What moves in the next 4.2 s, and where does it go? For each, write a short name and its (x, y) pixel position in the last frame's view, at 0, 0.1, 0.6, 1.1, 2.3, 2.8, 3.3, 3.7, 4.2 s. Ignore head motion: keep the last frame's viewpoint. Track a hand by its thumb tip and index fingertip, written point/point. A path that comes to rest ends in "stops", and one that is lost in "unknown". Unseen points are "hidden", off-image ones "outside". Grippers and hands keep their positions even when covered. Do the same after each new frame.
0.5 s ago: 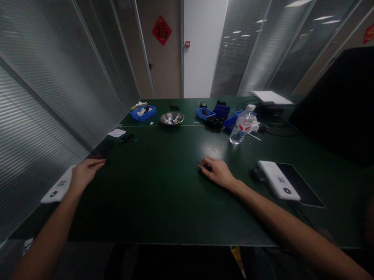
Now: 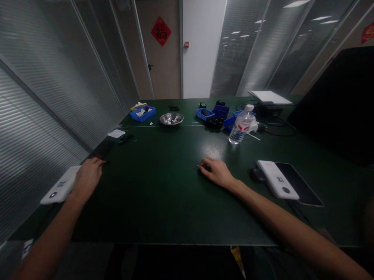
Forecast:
small thin metal-tipped tool: (203, 166) (203, 167) (202, 167) (203, 167) (202, 167) (198, 175) stops
small black plastic part: (105, 163) (106, 163) (111, 162) (187, 176) (183, 174) (183, 174) (184, 175) stops
left hand: (103, 166)/(105, 163) (104, 166)/(105, 163) (112, 164)/(113, 163) (188, 178)/(191, 178) (186, 176)/(191, 172) stops
right hand: (202, 169)/(202, 168) (202, 169)/(202, 168) (202, 169)/(202, 168) (201, 169)/(202, 168) (201, 169)/(202, 169) (199, 178)/(197, 177) (198, 179)/(197, 178) (197, 180)/(195, 179) (195, 177)/(195, 178)

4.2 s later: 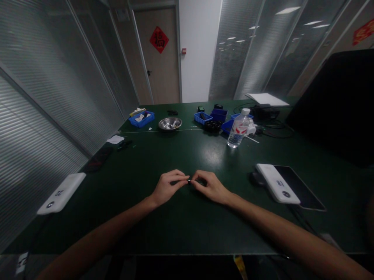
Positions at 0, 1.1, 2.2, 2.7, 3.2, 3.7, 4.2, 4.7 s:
small thin metal-tipped tool: (194, 181) (205, 173) stops
small black plastic part: (185, 181) (177, 198) (154, 170) (116, 164) (112, 164) hidden hidden hidden
left hand: (187, 183)/(191, 178) (182, 204)/(184, 200) (156, 173)/(160, 168) (119, 166)/(120, 162) (113, 166)/(117, 163) (113, 166)/(117, 162) (113, 166)/(116, 163) (112, 166)/(114, 164)
right hand: (193, 183)/(194, 184) (204, 176)/(204, 176) stops

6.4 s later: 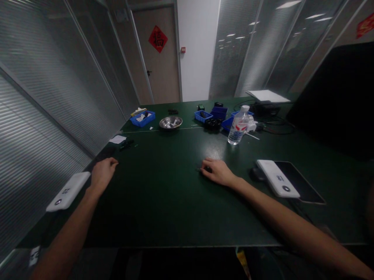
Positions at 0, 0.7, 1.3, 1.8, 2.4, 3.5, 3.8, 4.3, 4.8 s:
small thin metal-tipped tool: (203, 170) (200, 174) (198, 175) (197, 175) (196, 176) (197, 173) (198, 176) (204, 168) (204, 167)
small black plastic part: (115, 164) (184, 175) (184, 175) (184, 176) (187, 177) (185, 179) (185, 180) (182, 186) (188, 184)
left hand: (117, 164)/(118, 163) (188, 178)/(190, 168) (189, 178)/(191, 175) (189, 179)/(192, 175) (189, 179)/(192, 174) (188, 180)/(196, 171) (189, 182)/(194, 174) (188, 193)/(188, 188) (194, 187)/(194, 184)
right hand: (203, 171)/(204, 171) (200, 176)/(200, 175) (199, 177)/(198, 176) (198, 177)/(197, 177) (196, 177)/(196, 178) (197, 176)/(197, 176) (198, 179)/(197, 179) (204, 170)/(205, 171) (203, 169)/(206, 170)

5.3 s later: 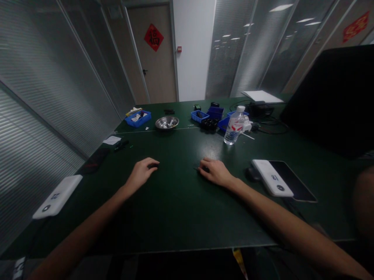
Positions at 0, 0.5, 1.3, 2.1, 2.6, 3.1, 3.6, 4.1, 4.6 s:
small black plastic part: (153, 166) (105, 165) hidden hidden hidden hidden hidden hidden hidden
small black plastic part: hidden hidden hidden hidden (106, 166) (161, 171) (182, 180) (181, 180) (179, 179)
left hand: (156, 169)/(159, 165) (106, 166)/(110, 162) (105, 166)/(107, 165) (106, 166)/(105, 166) (109, 166)/(108, 166) (164, 173)/(165, 173) (186, 184)/(189, 177) stops

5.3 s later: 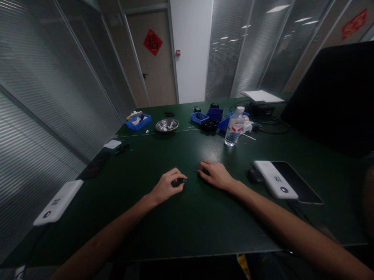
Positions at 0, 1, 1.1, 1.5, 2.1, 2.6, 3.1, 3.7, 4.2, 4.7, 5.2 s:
small thin metal-tipped tool: (201, 171) (196, 178) (196, 179) (195, 179) (192, 184) (195, 180) (201, 179) (205, 168) stops
small black plastic part: (179, 181) (181, 180) (182, 181) (181, 181) (182, 184) (184, 185) (182, 186) (179, 195) (182, 189) (177, 181) (111, 169)
left hand: (184, 185)/(188, 180) (184, 183)/(185, 182) (185, 185)/(185, 182) (185, 184)/(187, 180) (185, 187)/(189, 184) (188, 190)/(192, 179) (186, 188)/(194, 181) (185, 202)/(189, 197) (187, 193)/(190, 189) (180, 185)/(185, 177) (113, 170)/(115, 167)
right hand: (201, 173)/(202, 173) (197, 181)/(196, 181) (197, 181)/(196, 181) (195, 181)/(196, 182) (191, 186)/(192, 186) (195, 183)/(193, 182) (202, 181)/(201, 181) (204, 170)/(205, 170) stops

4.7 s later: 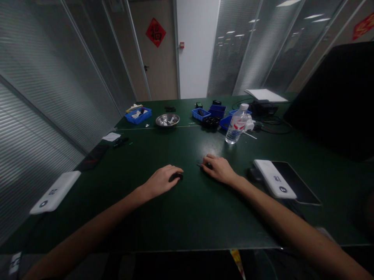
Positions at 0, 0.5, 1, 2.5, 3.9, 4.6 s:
small black plastic part: (176, 177) (109, 161) (105, 162) hidden hidden hidden
left hand: (179, 180)/(184, 173) (112, 162)/(114, 159) (108, 162)/(110, 159) (105, 163)/(108, 162) stops

